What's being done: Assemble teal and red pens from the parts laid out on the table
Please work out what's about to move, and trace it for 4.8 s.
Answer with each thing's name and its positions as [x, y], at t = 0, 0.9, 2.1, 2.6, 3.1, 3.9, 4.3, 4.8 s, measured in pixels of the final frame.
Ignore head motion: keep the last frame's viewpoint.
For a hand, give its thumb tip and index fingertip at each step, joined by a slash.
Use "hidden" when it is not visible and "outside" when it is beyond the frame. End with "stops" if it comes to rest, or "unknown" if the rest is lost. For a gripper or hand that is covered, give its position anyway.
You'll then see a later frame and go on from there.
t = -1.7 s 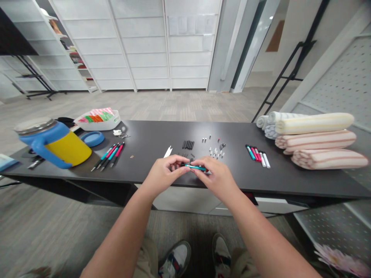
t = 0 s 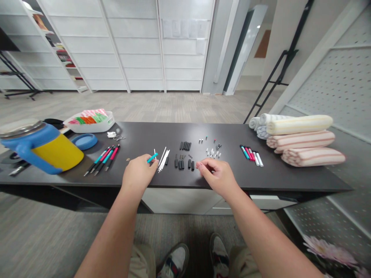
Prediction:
teal pen barrel: [152, 158] [150, 157] [151, 157] [152, 158] [156, 159] [187, 164] [190, 166] [185, 160]
small white pen clicker piece: hidden hidden hidden [210, 158] [198, 163] [196, 164] [193, 166] hidden
left hand: [156, 161]/[153, 166] [151, 161]/[149, 164] [152, 160]/[150, 163] [152, 161]/[149, 161] [157, 161]/[154, 164] [185, 168]/[180, 168] [187, 170]/[183, 171] [182, 163]/[181, 164]
right hand: [200, 163]/[202, 171] [218, 153]/[217, 155] [214, 156]/[214, 157] [211, 161]/[211, 160] [200, 164]/[201, 167] [198, 167]/[198, 169] [197, 167]/[193, 168] [197, 166]/[190, 161]

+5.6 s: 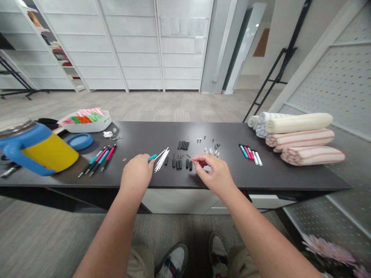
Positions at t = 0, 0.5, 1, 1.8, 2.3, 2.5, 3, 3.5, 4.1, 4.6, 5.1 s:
teal pen barrel: [152, 158] [173, 157] [183, 161] [187, 164] [188, 166] [188, 166] [178, 158] [169, 153] [166, 151] [154, 152] [138, 146]
white ink refill: [162, 154] [188, 155] [215, 154] [197, 160] [196, 162] [195, 163] [180, 151] [154, 146] [147, 143] [121, 137] [102, 131]
bunch of black pen tubes: [183, 145] [183, 145] [183, 145] [183, 145] [183, 145] [183, 145] [183, 145] [183, 145] [177, 144] [160, 141] [160, 141]
left hand: [153, 160]/[150, 165] [175, 161]/[173, 168] [184, 163]/[185, 169] [187, 167]/[188, 171] [187, 168]/[189, 171] [187, 169]/[190, 172] [180, 162]/[185, 165] [171, 155]/[178, 161] [169, 152]/[175, 159] [155, 147]/[162, 153] [138, 142]/[146, 146]
right hand: [197, 164]/[194, 164] [192, 167]/[185, 156] [207, 154]/[198, 156] [196, 163]/[196, 163] [196, 163]/[193, 167] [196, 163]/[193, 166] [200, 159]/[200, 153] [188, 150]/[188, 142] [188, 148]/[184, 145] [185, 146]/[184, 147] [186, 154]/[190, 153]

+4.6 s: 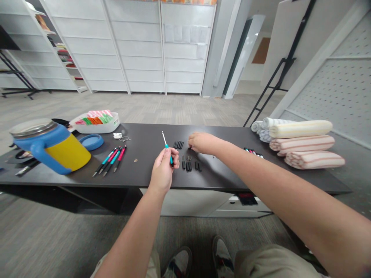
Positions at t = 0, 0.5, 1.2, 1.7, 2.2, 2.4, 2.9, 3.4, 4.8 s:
teal pen barrel: [169, 153] [153, 148] [157, 140] [166, 141] [202, 164] [203, 166] [202, 165] [201, 164] [204, 166]
white ink refill: [164, 138] [147, 133] [157, 131] [168, 132] [208, 157] [209, 159] [207, 159] [206, 158] hidden
black pen grip tube: [190, 148] [197, 152] [213, 154] [228, 156] [233, 155] [233, 155] hidden hidden [210, 161]
left hand: [170, 148]/[176, 154] [153, 143]/[160, 148] [160, 139]/[162, 145] [169, 144]/[172, 148] [204, 168]/[206, 174] [205, 170]/[206, 176] [204, 169]/[205, 175] [204, 168]/[204, 174] [205, 171]/[206, 177]
right hand: [193, 149]/[192, 149] [195, 156]/[198, 155] [206, 163]/[208, 166] [215, 154]/[215, 158] [222, 150]/[221, 153] [222, 150]/[221, 152] [216, 153]/[213, 154] [226, 148]/[217, 151] [214, 156]/[206, 161]

